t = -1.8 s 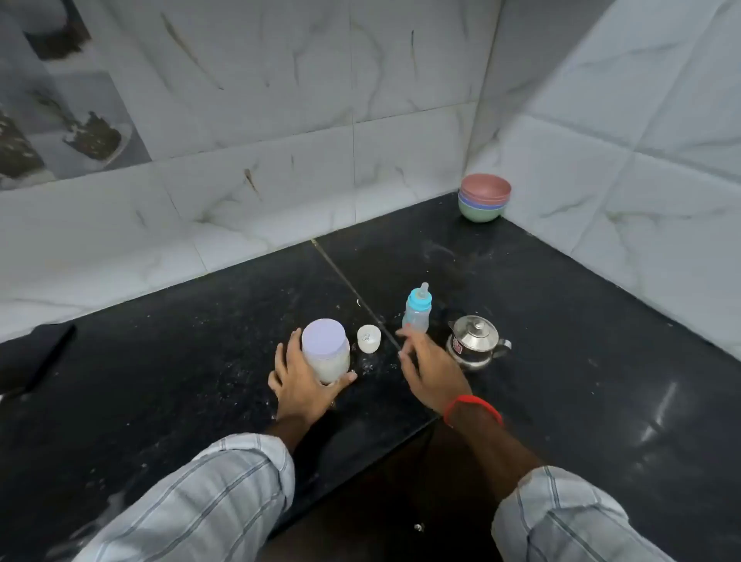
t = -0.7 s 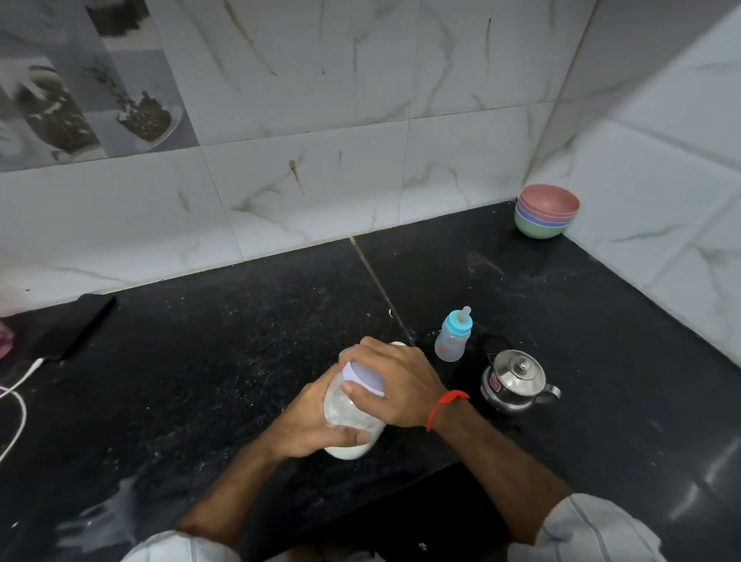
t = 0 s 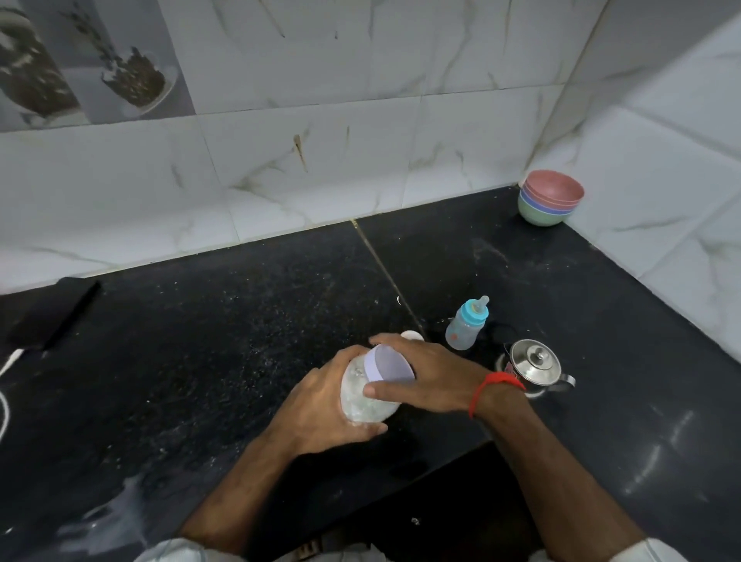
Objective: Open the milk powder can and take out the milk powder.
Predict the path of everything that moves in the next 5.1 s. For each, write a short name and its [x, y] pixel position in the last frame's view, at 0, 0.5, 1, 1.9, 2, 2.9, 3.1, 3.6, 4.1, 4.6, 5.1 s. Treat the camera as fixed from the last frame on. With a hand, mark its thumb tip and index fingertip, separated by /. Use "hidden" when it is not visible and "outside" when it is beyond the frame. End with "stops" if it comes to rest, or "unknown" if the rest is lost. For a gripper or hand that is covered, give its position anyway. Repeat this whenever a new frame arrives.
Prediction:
clear milk powder jar: [368, 392] [295, 380] [338, 398] [359, 395] [359, 395] [342, 391] [348, 389] [367, 388] [367, 390] [358, 395] [346, 393]
lavender jar lid: [390, 365] [367, 420] [372, 427] stops
pale green measuring scoop: hidden [316, 366] [357, 389] [392, 373] [402, 362] [423, 338] [422, 340] [386, 378] [387, 374] [434, 325] [424, 339]
left hand: [386, 434]/[371, 349] [326, 420]/[286, 349] [362, 432]/[335, 358] [382, 429]/[341, 359] [382, 428]/[342, 360] [368, 423]/[320, 355] [371, 423]/[327, 353] [388, 424]/[354, 354] [387, 425]/[347, 354] [380, 428]/[339, 359] [372, 424]/[327, 359]
right hand: [366, 392]/[366, 334] [353, 448]/[376, 419] [368, 380]/[368, 370] [412, 374]/[416, 381] [425, 367]/[424, 373] [430, 353]/[435, 354] [429, 349]/[431, 353] [398, 378]/[407, 382] [408, 369]/[414, 383] [454, 332]/[454, 343] [432, 345]/[435, 352]

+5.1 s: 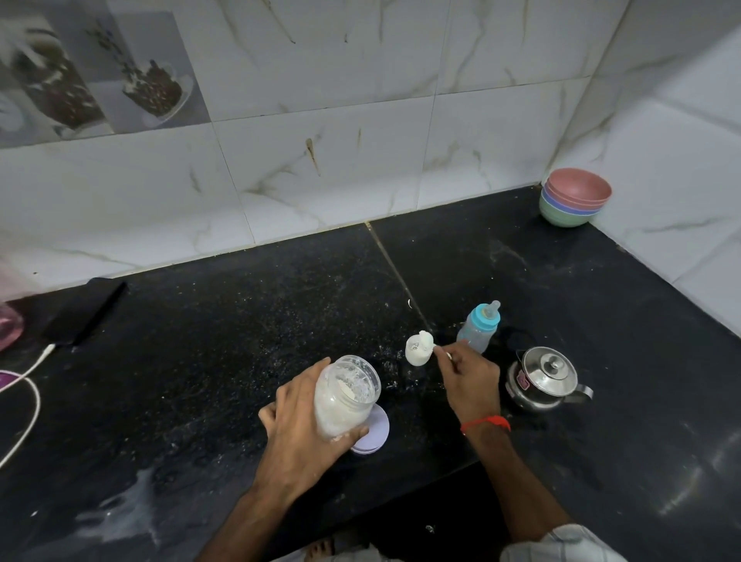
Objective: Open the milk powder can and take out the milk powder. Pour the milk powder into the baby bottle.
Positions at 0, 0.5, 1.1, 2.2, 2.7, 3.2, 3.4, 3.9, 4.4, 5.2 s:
clear milk powder jar: [346, 397] [360, 400] [323, 364] stops
pale green measuring scoop: [432, 344] [374, 394] [331, 354] stops
small white cup: [418, 351] [418, 351] [418, 351] [418, 351] [418, 351] [419, 349] [420, 346] [422, 361] [424, 372] [448, 361]
translucent baby bottle: [475, 336] [475, 336] [470, 338] [466, 430] [413, 417] [368, 427] [369, 419] [390, 397] [403, 407] [427, 400]
blue bottle cap with nipple: [486, 315] [486, 315] [480, 315] [512, 410] [414, 401] [414, 401] [414, 401] [414, 401] hidden hidden
left hand: [372, 430]/[330, 362] [387, 434]/[346, 358] [354, 392]/[289, 336] [478, 447]/[472, 403] [442, 428]/[423, 393] [396, 435]/[372, 404] [401, 428]/[377, 395] [415, 410]/[393, 377] [433, 419]/[409, 380] [459, 415]/[438, 380]
right hand: [439, 350]/[442, 358] [381, 391]/[392, 391] [459, 326]/[500, 281] [466, 422]/[466, 373] [473, 363]/[450, 366] [406, 361]/[428, 327] [411, 363]/[422, 335] [434, 379]/[414, 337] [433, 378]/[417, 346] [456, 383]/[442, 355]

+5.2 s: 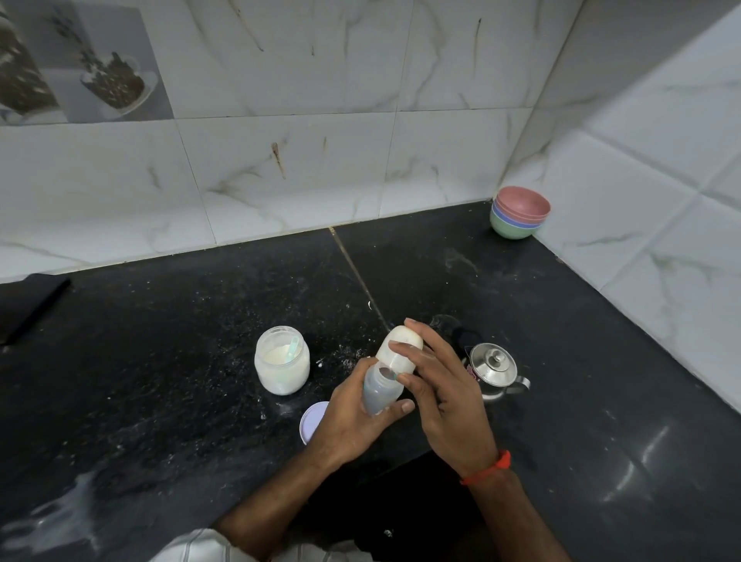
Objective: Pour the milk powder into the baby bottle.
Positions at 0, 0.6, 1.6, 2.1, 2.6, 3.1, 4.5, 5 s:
small white cup: [399, 350] [403, 351] [409, 355] [421, 356] [406, 362] [404, 363] [424, 358] [388, 357]
translucent baby bottle: [381, 389] [385, 389] [391, 392] [391, 389] [389, 392] [389, 392] [361, 381] [338, 384]
left hand: [410, 402]/[392, 370] [416, 399]/[397, 361] [424, 400]/[402, 360] [420, 405]/[400, 369] [421, 402]/[403, 365] [421, 398]/[403, 360] [392, 394]/[368, 361] [368, 394]/[347, 367]
right hand: [407, 370]/[393, 343] [415, 375]/[400, 348] [415, 379]/[405, 352] [416, 377]/[422, 335] [414, 382]/[402, 344] [418, 383]/[399, 346] [417, 362]/[427, 339] [378, 376]/[389, 350]

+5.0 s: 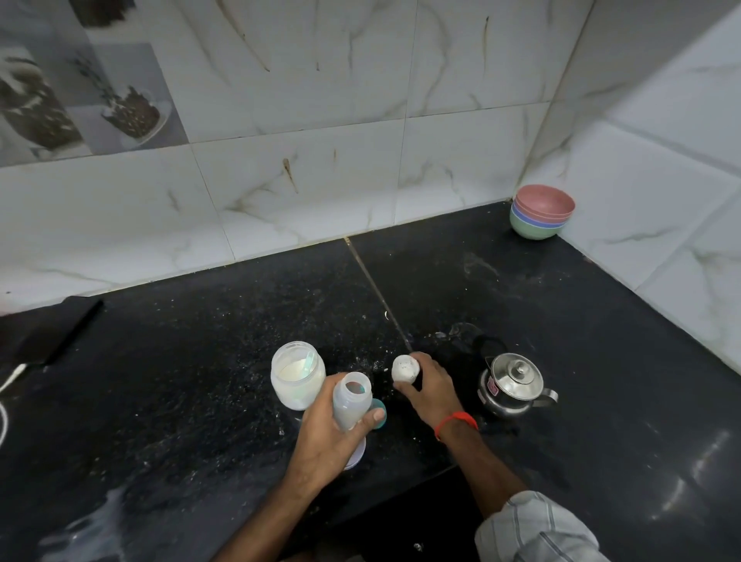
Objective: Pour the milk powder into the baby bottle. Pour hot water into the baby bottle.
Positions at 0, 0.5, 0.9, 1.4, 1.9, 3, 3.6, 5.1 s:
translucent baby bottle: [352, 401] [369, 396] [413, 402] [424, 425] [427, 428] [423, 426] [421, 431] [428, 440]
small steel kettle: [512, 385] [512, 385] [518, 389] [530, 397] [522, 411] [486, 398] [499, 393] [524, 397]
left hand: [383, 412]/[361, 383] [398, 403]/[375, 374] [432, 417]/[419, 382] [448, 439]/[433, 400] [452, 442]/[432, 402] [446, 448]/[432, 402] [443, 453]/[430, 406] [449, 465]/[436, 417]
right hand: [396, 389]/[407, 362] [532, 364]/[546, 353] [535, 383]/[541, 406] [551, 392]/[556, 404] [541, 391]/[541, 393] [487, 381]/[495, 379] [497, 374]/[511, 374] [518, 382]/[536, 383]

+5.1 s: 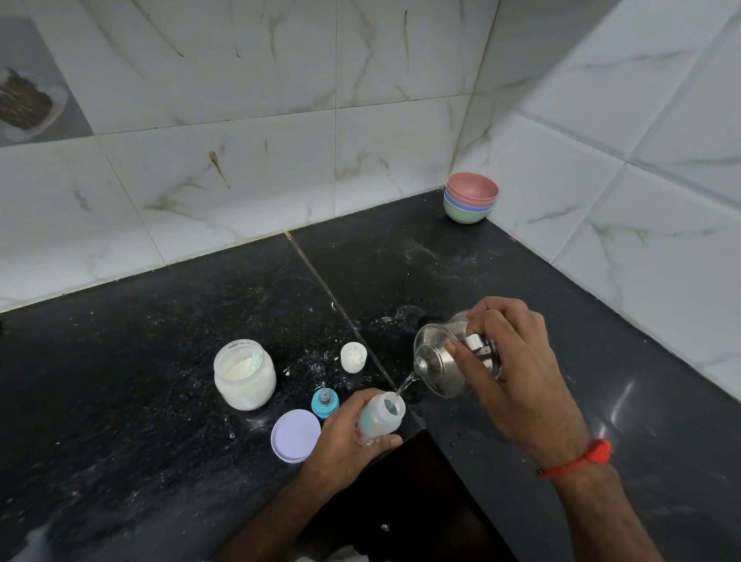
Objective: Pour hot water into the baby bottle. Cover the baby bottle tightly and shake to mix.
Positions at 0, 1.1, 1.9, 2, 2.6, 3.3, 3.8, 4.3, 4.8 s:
translucent baby bottle: [380, 417] [382, 415] [362, 387] [354, 385] [304, 383] [264, 395] [300, 407] [345, 412] [346, 391]
blue bottle cap with nipple: [324, 402] [324, 402] [324, 402] [324, 402] [324, 402] [325, 402] [324, 389] [370, 397] [372, 372]
small steel kettle: [452, 357] [452, 355] [434, 358] stops
left hand: [401, 438]/[386, 395] [403, 436]/[387, 393] [386, 403]/[367, 367] [378, 402]/[356, 364] [331, 393]/[306, 365] [293, 409]/[258, 367] [334, 421]/[312, 376] [377, 427]/[356, 380] [378, 405]/[356, 362]
right hand: [451, 348]/[466, 347] [449, 343]/[463, 341] [458, 343]/[467, 357] [462, 349]/[470, 362] [457, 355]/[462, 361] [330, 411]/[312, 389] [331, 403]/[314, 367] [343, 379]/[392, 380] [376, 390]/[356, 358]

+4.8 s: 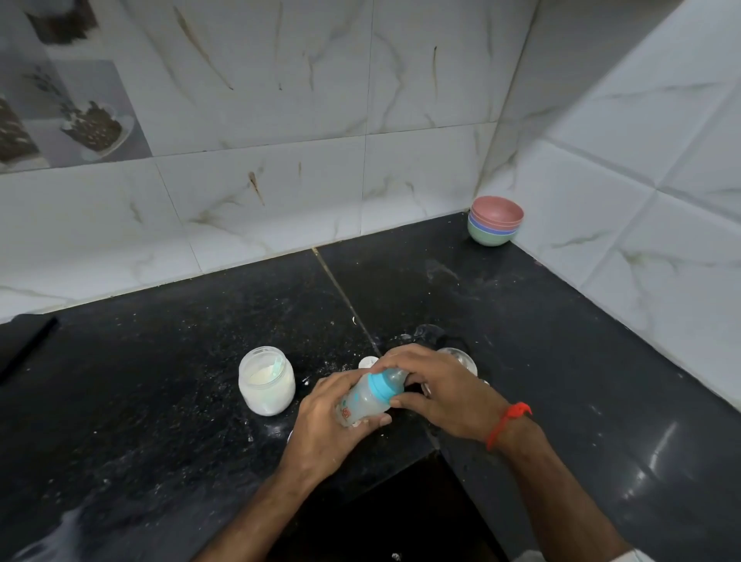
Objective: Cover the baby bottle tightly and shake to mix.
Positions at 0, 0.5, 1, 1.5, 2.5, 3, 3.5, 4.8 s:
translucent baby bottle: [361, 401] [377, 409] [382, 403] [374, 398] [354, 390] [359, 391] [368, 388] [380, 386]
blue bottle cap with nipple: [387, 384] [404, 398] [404, 369] [401, 369] [383, 355] [388, 356] [387, 342] [404, 345]
left hand: [391, 417]/[372, 374] [408, 429]/[393, 384] [408, 409]/[398, 377] [404, 408]/[398, 368] [315, 334]/[362, 365] [345, 338]/[369, 366] [359, 337]/[394, 356] [355, 358]/[367, 357]
right hand: [390, 402]/[372, 369] [371, 378]/[417, 385] [379, 376]/[415, 367] [378, 382]/[403, 364] [377, 375]/[374, 343] [386, 384]/[375, 346] [365, 361]/[358, 335] [363, 370]/[412, 302]

